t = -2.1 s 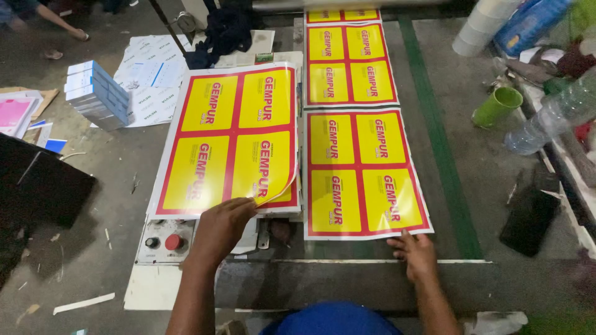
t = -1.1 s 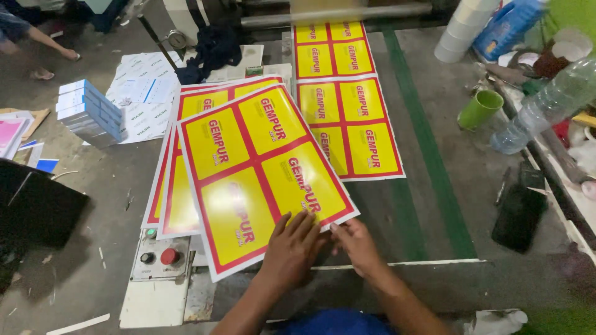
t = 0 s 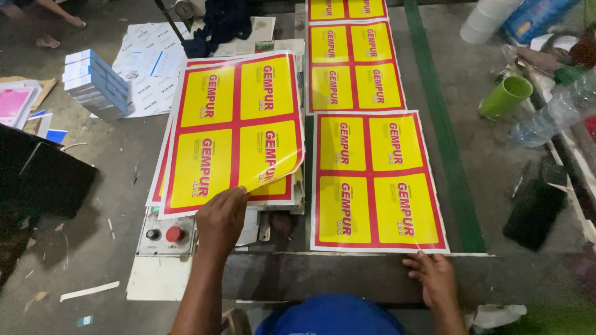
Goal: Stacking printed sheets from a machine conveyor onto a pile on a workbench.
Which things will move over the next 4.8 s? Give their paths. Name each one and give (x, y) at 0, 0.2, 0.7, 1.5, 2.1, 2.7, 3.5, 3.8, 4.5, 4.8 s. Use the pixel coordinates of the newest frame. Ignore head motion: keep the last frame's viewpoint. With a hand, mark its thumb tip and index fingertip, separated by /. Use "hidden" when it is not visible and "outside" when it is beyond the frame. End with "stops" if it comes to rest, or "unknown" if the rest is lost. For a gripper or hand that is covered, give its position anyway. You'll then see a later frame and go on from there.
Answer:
yellow and red printed sheet: (370, 173) (363, 173) (336, 9) stops
yellow and red printed sheet: (236, 125) (235, 126) (232, 127) (303, 143) (369, 185) (367, 182) (343, 19) stops
yellow and red printed sheet: hidden hidden (205, 130) (205, 130) (205, 130) (219, 132) (198, 158) (237, 156) (349, 188) (364, 193)
yellow and red printed sheet: hidden hidden hidden hidden hidden hidden (153, 178) (153, 178) (153, 178) (209, 130)
left hand: (246, 195)/(241, 191) (247, 198)/(243, 193) (234, 193)/(230, 186) (309, 223)/(305, 207) (254, 211)/(257, 196) (252, 196)/(246, 194) (296, 214)/(295, 203) (327, 226)/(329, 210) (280, 229)/(267, 194) (262, 212)/(260, 196)
right hand: (421, 251)/(416, 248) (417, 249)/(412, 245) (407, 217)/(407, 211) (369, 211)/(364, 207) (423, 249)/(420, 248) (412, 246)/(408, 244) (374, 219)/(368, 210) (352, 207)/(347, 204) unknown

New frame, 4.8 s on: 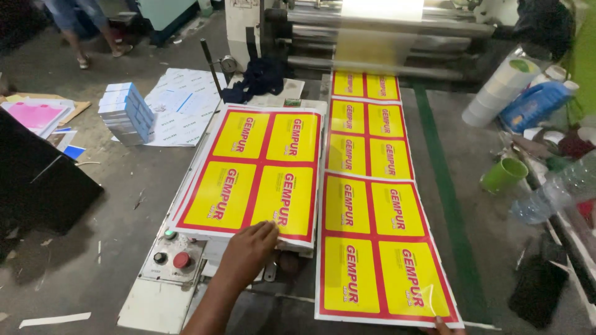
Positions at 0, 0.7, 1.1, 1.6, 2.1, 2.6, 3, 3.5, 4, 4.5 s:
yellow and red printed sheet: (375, 237) (376, 199) (394, 134) stops
yellow and red printed sheet: (260, 163) (271, 161) (294, 167) (334, 183) (375, 210) (388, 226) (386, 212) (390, 96) stops
yellow and red printed sheet: hidden hidden (200, 188) (200, 188) (200, 188) (265, 162) (266, 164) (279, 172) (307, 189) (363, 206)
left hand: (275, 246)/(276, 231) (264, 230)/(264, 218) (289, 241)/(291, 230) (334, 266)/(332, 250) (274, 248)/(265, 228) (266, 230)/(266, 223) (266, 228)/(266, 221) (291, 246)/(290, 238) (328, 272)/(322, 252) (274, 250)/(266, 231)
right hand: (436, 315)/(439, 303) (415, 265)/(411, 262) (393, 274)/(389, 268) (364, 259)/(360, 253) (418, 292)/(413, 289) (424, 311)/(420, 309) (410, 288)/(407, 286) (384, 274)/(381, 267) (360, 263)/(354, 258) (415, 289)/(410, 286)

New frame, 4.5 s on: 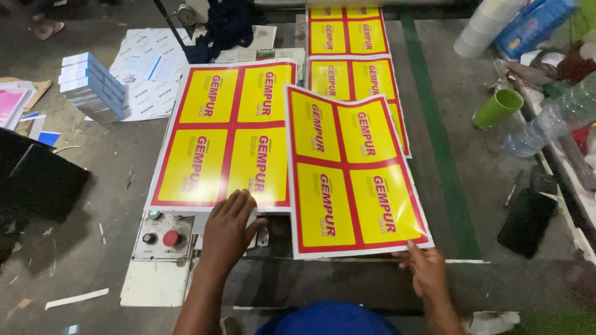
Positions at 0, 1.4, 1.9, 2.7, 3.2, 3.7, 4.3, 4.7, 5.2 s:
yellow and red printed sheet: (346, 166) (367, 143) (367, 143) (367, 143) (367, 143) (367, 143) hidden hidden hidden
yellow and red printed sheet: (232, 126) (233, 128) (270, 146) (369, 174) (365, 191) (360, 162) (347, 18) stops
yellow and red printed sheet: hidden (273, 170) (273, 170) (232, 126) (234, 131) (231, 127) (348, 20) stops
yellow and red printed sheet: hidden hidden hidden hidden hidden hidden (202, 156) (222, 166) (322, 148)
left hand: (260, 218)/(251, 200) (225, 196)/(222, 188) (318, 230)/(318, 215) (254, 216)/(255, 198) (254, 206)/(248, 199) (236, 197)/(234, 190) (305, 222)/(308, 206) (310, 224)/(305, 204) (271, 206)/(251, 182)
right hand: (409, 242)/(404, 239) (405, 240)/(406, 233) (336, 223)/(330, 215) (430, 253)/(428, 247) (423, 265)/(420, 263) (405, 228)/(402, 226) (348, 221)/(345, 207) (350, 209)/(350, 192) (412, 224)/(414, 213)

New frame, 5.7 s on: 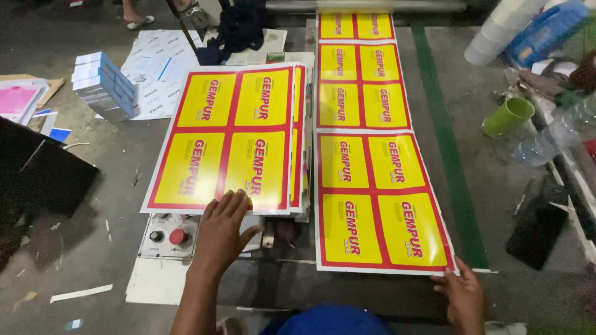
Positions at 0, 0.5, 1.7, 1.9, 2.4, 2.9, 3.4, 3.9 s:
yellow and red printed sheet: (373, 192) (369, 168) (366, 99) stops
yellow and red printed sheet: (229, 129) (233, 134) (313, 166) (349, 172) (374, 193) (365, 174) (364, 1) (364, 1)
yellow and red printed sheet: hidden hidden (222, 138) (222, 138) (243, 132) (241, 137) (234, 138) (266, 163)
left hand: (257, 222)/(243, 196) (244, 212)/(243, 203) (279, 212)/(274, 198) (277, 221)/(261, 192) (258, 210)/(259, 198) (257, 218)/(258, 209) (276, 215)/(273, 204) (327, 246)/(325, 226)
right hand: (447, 268)/(452, 258) (428, 235)/(431, 228) (385, 238)/(381, 233) (410, 249)/(406, 244) (429, 267)/(426, 264) (407, 240)/(405, 238) (379, 239)/(377, 229) (358, 231)/(353, 224)

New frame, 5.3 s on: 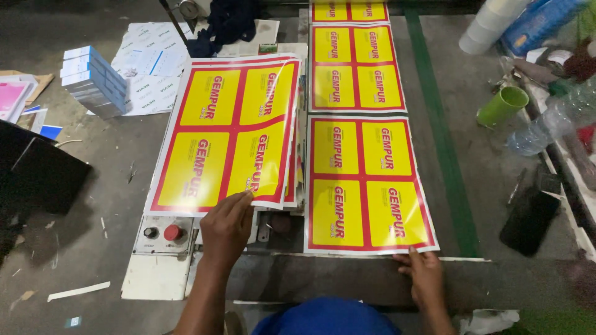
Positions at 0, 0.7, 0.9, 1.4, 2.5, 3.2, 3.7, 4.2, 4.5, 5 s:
yellow and red printed sheet: (362, 178) (368, 129) (370, 123) (355, 81) outside stops
yellow and red printed sheet: (234, 129) (232, 107) (230, 122) (229, 99) (307, 87) (366, 131) (358, 103) (342, 38) stops
yellow and red printed sheet: hidden hidden hidden hidden (237, 82) (237, 82) (249, 81) (250, 105) (269, 127) (352, 170)
left hand: (250, 204)/(249, 195) (254, 215)/(251, 206) (251, 221)/(247, 213) (252, 217)/(250, 206) (337, 205)/(335, 187) (256, 213)/(257, 199) (246, 198)/(244, 190) (306, 195)/(305, 184) (337, 223)/(335, 205) (265, 211)/(260, 191)
right hand: (412, 247)/(409, 245) (362, 89)/(379, 72) (360, 73)/(375, 62) (354, 110)/(370, 94) (342, 194)/(334, 188) (402, 196)/(399, 196) (384, 163)/(383, 160) (341, 195)/(335, 189) (355, 198)/(350, 190) (423, 228)/(420, 227)

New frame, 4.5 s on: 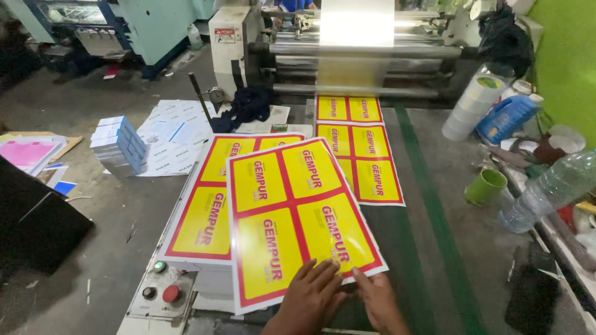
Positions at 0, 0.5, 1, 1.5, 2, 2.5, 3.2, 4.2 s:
yellow and red printed sheet: (291, 203) (353, 240) (356, 231) (358, 192) (364, 165) stops
yellow and red printed sheet: (212, 195) (212, 195) (252, 190) (264, 187) (283, 185) (316, 205) (359, 239) (357, 188)
yellow and red printed sheet: hidden hidden hidden hidden (198, 221) (198, 221) (248, 191) (281, 204)
left hand: (340, 293)/(338, 274) (270, 279)/(267, 258) (260, 265)/(258, 258) (256, 267)/(256, 259) (295, 263)/(298, 250) (313, 277)/(311, 256) (273, 272)/(269, 266) (333, 287)/(335, 267)
right hand: (356, 269)/(351, 261) (426, 305)/(423, 304) (414, 300)/(413, 301) (394, 241)/(392, 240) (352, 269)/(346, 261) (376, 278)/(370, 273) (410, 308)/(407, 304) (354, 278)/(346, 277)

